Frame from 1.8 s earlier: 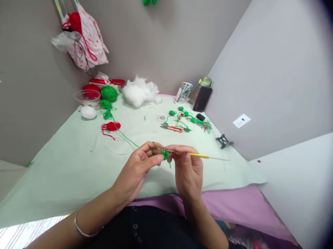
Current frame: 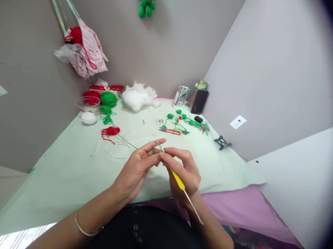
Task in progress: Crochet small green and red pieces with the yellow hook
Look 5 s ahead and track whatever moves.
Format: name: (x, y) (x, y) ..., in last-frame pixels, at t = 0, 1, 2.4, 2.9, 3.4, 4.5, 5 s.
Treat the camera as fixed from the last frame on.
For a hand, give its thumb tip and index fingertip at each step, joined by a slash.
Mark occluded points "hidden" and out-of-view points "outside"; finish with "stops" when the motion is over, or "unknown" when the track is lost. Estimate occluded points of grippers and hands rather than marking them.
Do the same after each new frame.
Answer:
yellow crochet hook: (178, 180) (195, 153) (180, 159) (189, 152) (186, 155) (168, 190) (183, 169)
small green crochet piece: (163, 157) (163, 156) (156, 152) (156, 157) (160, 157) stops
left hand: (167, 152)/(166, 139) (165, 152)/(165, 138) (159, 149)/(159, 134) (159, 153)/(159, 141) (159, 153)/(159, 141) (157, 154)/(159, 141) (161, 155)/(160, 142)
right hand: (167, 161)/(162, 155) (185, 150)/(176, 150) (163, 151)/(157, 146) (181, 150)/(174, 150) (172, 152)/(166, 150) (160, 166)/(152, 161) (163, 160)/(156, 155)

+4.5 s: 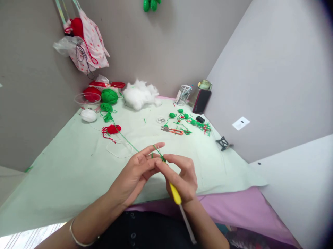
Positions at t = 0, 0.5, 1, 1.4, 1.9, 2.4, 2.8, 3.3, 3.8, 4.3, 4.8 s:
yellow crochet hook: (175, 193) (191, 172) (192, 162) (201, 158) (196, 159) (201, 158) (203, 177) (207, 167) (195, 176) (186, 182) (196, 153)
small green crochet piece: (164, 160) (165, 160) (165, 160) (161, 157) (168, 159) (165, 163) (165, 163) (163, 159) (164, 161) (164, 164) (173, 160)
left hand: (163, 155)/(164, 142) (166, 157)/(165, 142) (168, 157)/(167, 144) (164, 153)/(164, 145) (166, 154)/(168, 144) (164, 155)/(166, 146) (164, 158)/(165, 148) (164, 155)/(165, 143) (166, 153)/(167, 144) (169, 155)/(169, 144) (167, 160)/(168, 150)
right hand: (164, 168)/(158, 163) (169, 161)/(162, 157) (174, 157)/(167, 155) (187, 154)/(179, 152) (180, 154)/(176, 152) (189, 157)/(179, 156) (181, 169)/(171, 163) (185, 162)/(176, 159) (177, 164)/(171, 157) (172, 163)/(168, 157) (183, 151)/(177, 150)

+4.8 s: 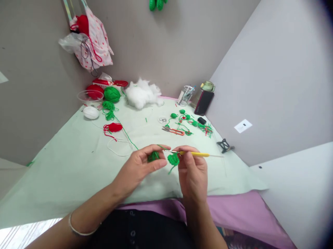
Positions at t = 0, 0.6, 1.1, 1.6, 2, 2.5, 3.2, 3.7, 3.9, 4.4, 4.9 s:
yellow crochet hook: (197, 154) (203, 156) (199, 169) (198, 170) (184, 182) (198, 153) (192, 196) (195, 179) (193, 179) (194, 167) (202, 164)
small green crochet piece: (173, 160) (182, 163) (169, 166) (169, 160) (167, 160) (168, 158) (162, 153) (162, 153) (162, 152) (164, 155) (163, 156)
left hand: (168, 160)/(169, 149) (105, 119)/(107, 112) (144, 121)/(162, 150) (173, 157)/(172, 139) (171, 156)/(169, 141) (168, 154)/(170, 144) (166, 154)/(164, 144) (163, 151)/(160, 133) (164, 152)/(160, 134) (165, 155)/(162, 135) (164, 153)/(164, 138)
right hand: (184, 152)/(178, 150) (192, 152)/(186, 152) (181, 162)/(176, 159) (181, 161)/(176, 156) (172, 159)/(168, 154) (188, 150)/(180, 151) (171, 171)/(166, 164) (175, 164)/(168, 160) (174, 164)/(167, 159) (177, 160)/(170, 157) (187, 159)/(180, 156)

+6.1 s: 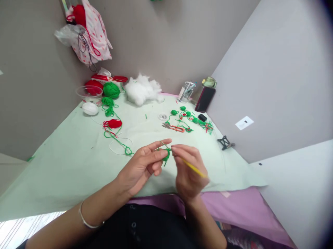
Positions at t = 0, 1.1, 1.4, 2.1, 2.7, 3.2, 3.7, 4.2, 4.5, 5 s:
yellow crochet hook: (194, 168) (198, 153) (202, 155) (199, 176) (203, 160) (205, 159) (204, 170) (207, 169) (202, 162) (199, 149)
small green crochet piece: (166, 155) (168, 154) (166, 155) (162, 155) (166, 155) (166, 153) (164, 152) (164, 152) (168, 155) (166, 162)
left hand: (170, 149)/(172, 140) (171, 152)/(169, 139) (168, 152)/(167, 139) (164, 152)/(165, 144) (169, 152)/(168, 139) (167, 152)/(167, 140) (166, 154)/(167, 143) (168, 152)/(169, 138) (172, 156)/(171, 140) (172, 162)/(175, 145)
right hand: (178, 156)/(173, 150) (188, 150)/(180, 149) (190, 152)/(181, 151) (179, 164)/(171, 159) (188, 155)/(181, 152) (190, 155)/(182, 153) (182, 162)/(174, 159) (186, 161)/(179, 156) (183, 156)/(177, 153) (193, 148)/(185, 151)

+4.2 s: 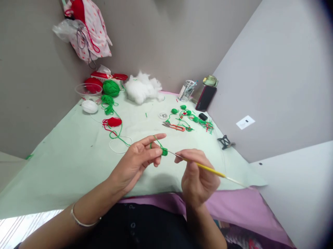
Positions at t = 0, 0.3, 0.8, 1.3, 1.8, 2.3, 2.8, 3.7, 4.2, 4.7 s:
yellow crochet hook: (208, 169) (202, 161) (199, 148) (190, 166) (187, 171) (197, 157) (181, 176) (201, 151) (198, 155) (206, 154)
small green crochet piece: (164, 151) (168, 154) (166, 161) (165, 151) (167, 153) (169, 152) (166, 152) (164, 152) (168, 152) (162, 148)
left hand: (168, 151)/(169, 137) (172, 155)/(172, 138) (172, 162)/(175, 144) (171, 151)/(168, 136) (172, 151)/(168, 132) (173, 151)/(173, 138) (172, 150)/(169, 134) (170, 151)/(169, 137) (173, 154)/(172, 138) (170, 148)/(168, 136)
right hand: (187, 160)/(179, 155) (184, 155)/(177, 152) (194, 147)/(186, 151) (171, 155)/(167, 150) (175, 152)/(170, 148) (176, 151)/(170, 148) (174, 154)/(170, 149) (188, 148)/(181, 148) (184, 149)/(177, 148) (186, 150)/(179, 148)

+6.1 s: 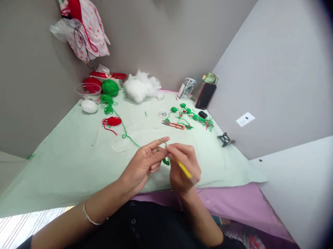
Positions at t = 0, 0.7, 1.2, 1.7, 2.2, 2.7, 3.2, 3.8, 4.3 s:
yellow crochet hook: (185, 170) (195, 153) (197, 149) (196, 155) (196, 161) (192, 158) (178, 171) (189, 163) (178, 172)
small green crochet piece: (166, 160) (165, 161) (164, 163) (162, 162) (161, 162) (161, 159) (165, 160) (156, 159) (165, 160)
right hand: (175, 152)/(170, 147) (181, 147)/(174, 145) (187, 145)/(181, 146) (178, 151)/(173, 148) (178, 152)/(174, 147) (173, 151)/(168, 147) (173, 151)/(168, 147) stops

